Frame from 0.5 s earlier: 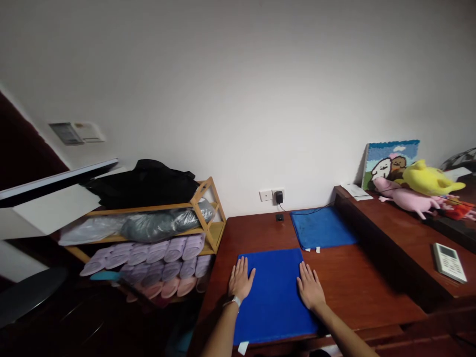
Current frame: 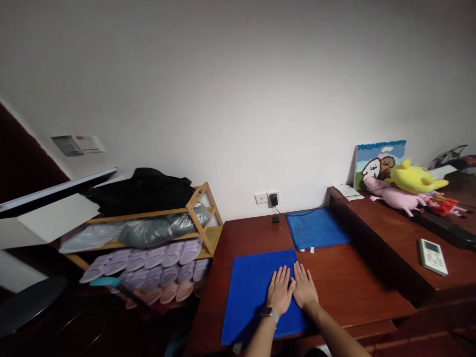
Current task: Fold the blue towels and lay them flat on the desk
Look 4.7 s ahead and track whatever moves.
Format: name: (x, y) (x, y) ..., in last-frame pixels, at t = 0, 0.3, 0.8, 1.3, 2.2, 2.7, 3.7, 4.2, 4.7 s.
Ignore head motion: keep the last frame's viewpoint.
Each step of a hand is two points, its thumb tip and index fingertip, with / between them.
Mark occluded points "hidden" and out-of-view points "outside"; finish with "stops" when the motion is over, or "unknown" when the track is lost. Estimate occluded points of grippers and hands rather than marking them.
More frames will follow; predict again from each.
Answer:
left hand: (291, 283)/(289, 268) (254, 293)/(249, 276) (250, 293)/(243, 278) (293, 299)/(289, 280) (247, 315)/(240, 297) (276, 313)/(270, 290) (241, 332)/(234, 310) (295, 297)/(290, 278) (249, 298)/(242, 283)
right hand: (293, 279)/(294, 265) (293, 278)/(295, 264) (297, 296)/(299, 280) (298, 301)/(298, 284) (298, 309)/(300, 290) (299, 314)/(299, 294) (298, 301)/(299, 283) (297, 300)/(297, 283) (295, 298)/(298, 281)

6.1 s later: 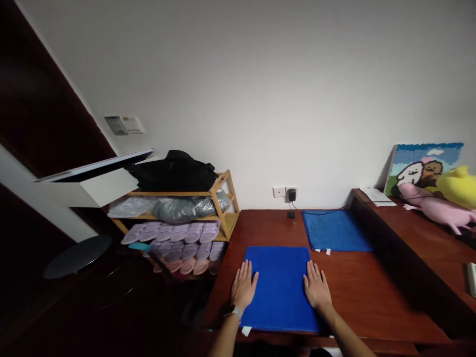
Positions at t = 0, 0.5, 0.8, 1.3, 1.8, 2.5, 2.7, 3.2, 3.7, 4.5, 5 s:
left hand: (259, 274)/(253, 261) (256, 276)/(249, 262) (275, 267)/(270, 253) (274, 258)/(269, 248) (266, 253)/(260, 244) (261, 265)/(254, 254) (257, 266)/(249, 255) (258, 265)/(250, 253) (302, 294)/(299, 275) (255, 295)/(248, 278) (310, 311)/(309, 288)
right hand: (305, 277)/(308, 264) (301, 259)/(304, 249) (302, 259)/(304, 248) (302, 260)/(304, 249) (301, 259)/(304, 249) (302, 259)/(304, 249) (301, 258)/(304, 248) (305, 287)/(307, 273) (305, 289)/(306, 273) (308, 309)/(311, 290) (310, 314)/(308, 293)

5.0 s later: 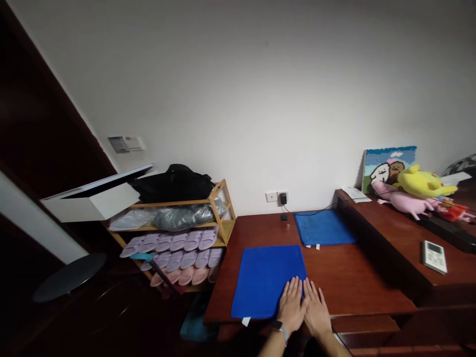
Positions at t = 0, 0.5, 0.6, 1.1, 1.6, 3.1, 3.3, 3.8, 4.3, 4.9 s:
left hand: (302, 296)/(300, 277) (251, 301)/(245, 285) (251, 302)/(245, 285) (281, 284)/(277, 268) (260, 276)/(255, 264) (256, 267)/(250, 256) (251, 268)/(244, 258) (254, 266)/(247, 256) (289, 257)/(285, 247) (246, 256)/(242, 248)
right hand: (302, 301)/(300, 283) (302, 298)/(303, 282) (302, 294)/(302, 280) (298, 279)/(299, 266) (298, 279)/(300, 266) (295, 265)/(298, 255) (295, 265)/(298, 255) (293, 256)/(295, 246) (294, 258)/(294, 248) unknown

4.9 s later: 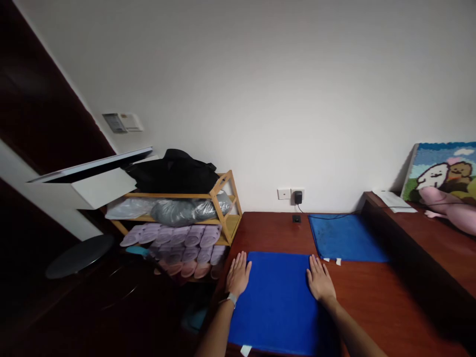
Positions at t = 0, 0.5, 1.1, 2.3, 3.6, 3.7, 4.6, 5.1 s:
royal blue towel: (280, 299) (280, 299) (280, 299) (280, 299) outside outside (371, 301) (370, 305)
sky blue towels: (346, 237) (346, 237) (346, 235) (378, 314) (434, 354) (434, 354) hidden hidden
left hand: (251, 263)/(247, 252) (258, 292)/(255, 273) (239, 292)/(241, 276) (228, 354)/(235, 327) outside/(301, 354) (324, 316)/(320, 307) (336, 347)/(346, 344) (334, 346)/(339, 343)

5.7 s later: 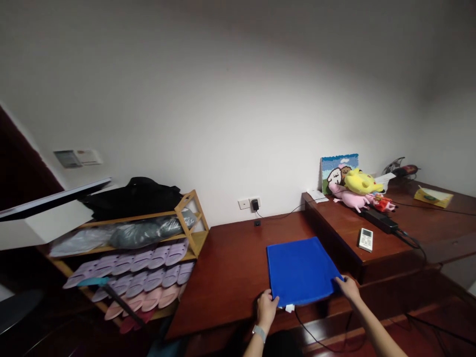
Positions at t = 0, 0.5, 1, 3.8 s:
royal blue towel: (302, 272) (287, 271) (287, 272) hidden
left hand: (275, 296)/(274, 290) (276, 297)/(274, 291) (273, 296)/(275, 291) outside
right hand: (334, 274)/(336, 279) (292, 298)/(283, 283) (283, 302)/(276, 284) unknown

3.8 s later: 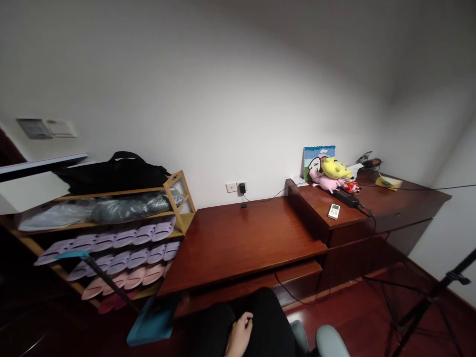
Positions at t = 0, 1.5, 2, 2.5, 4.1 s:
gray-blue towels: hidden hidden hidden (327, 267) (234, 253)
folded royal blue towels: hidden hidden hidden (334, 248) (220, 213)
left hand: (252, 321)/(254, 317) (249, 324)/(254, 320) (249, 322)/(255, 319) (195, 284)/(198, 279) (188, 262)/(191, 257)

